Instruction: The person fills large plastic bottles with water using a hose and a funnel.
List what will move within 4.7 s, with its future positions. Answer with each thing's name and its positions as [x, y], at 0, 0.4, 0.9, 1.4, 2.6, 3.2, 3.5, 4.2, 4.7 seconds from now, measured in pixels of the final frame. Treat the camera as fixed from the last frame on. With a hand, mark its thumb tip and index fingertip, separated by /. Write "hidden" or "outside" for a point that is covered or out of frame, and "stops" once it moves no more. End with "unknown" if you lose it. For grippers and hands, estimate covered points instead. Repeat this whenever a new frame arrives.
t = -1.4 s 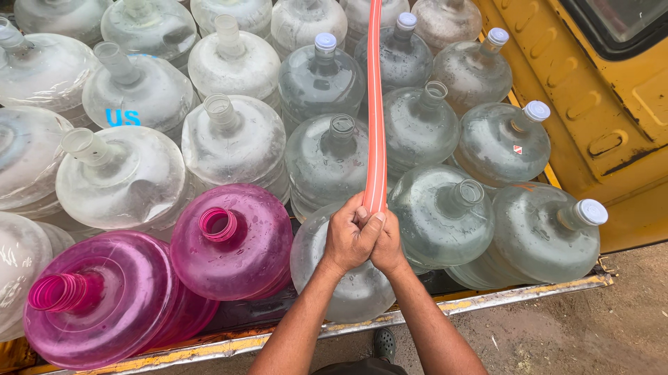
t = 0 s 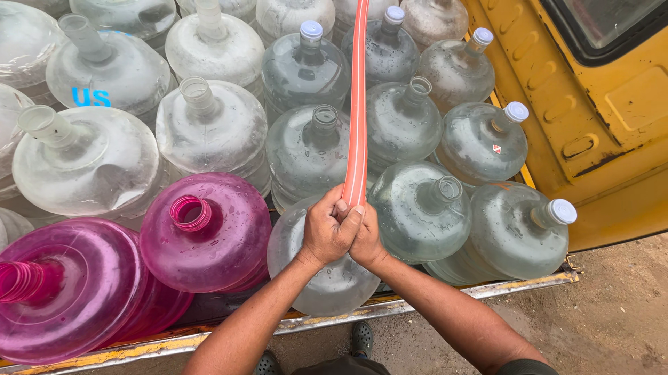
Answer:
orange hose with white stripes: [358, 106] [363, 109] [364, 105] [362, 105] [365, 117] [368, 128] [369, 115] [367, 119] [365, 111]
left hand: [358, 209]/[357, 187] [360, 211]/[357, 189] [361, 211]/[357, 190] [360, 212]/[356, 189] [385, 284]/[364, 252] [438, 315]/[410, 286] [412, 236]/[381, 202] [371, 204]/[363, 194] [370, 204]/[363, 195]
right hand: [344, 205]/[339, 212] [345, 206]/[338, 216] [346, 205]/[339, 214] [345, 205]/[339, 214] [348, 206]/[338, 217] [350, 201]/[340, 213] [358, 204]/[344, 204] [348, 203]/[341, 219] [347, 203]/[342, 219]

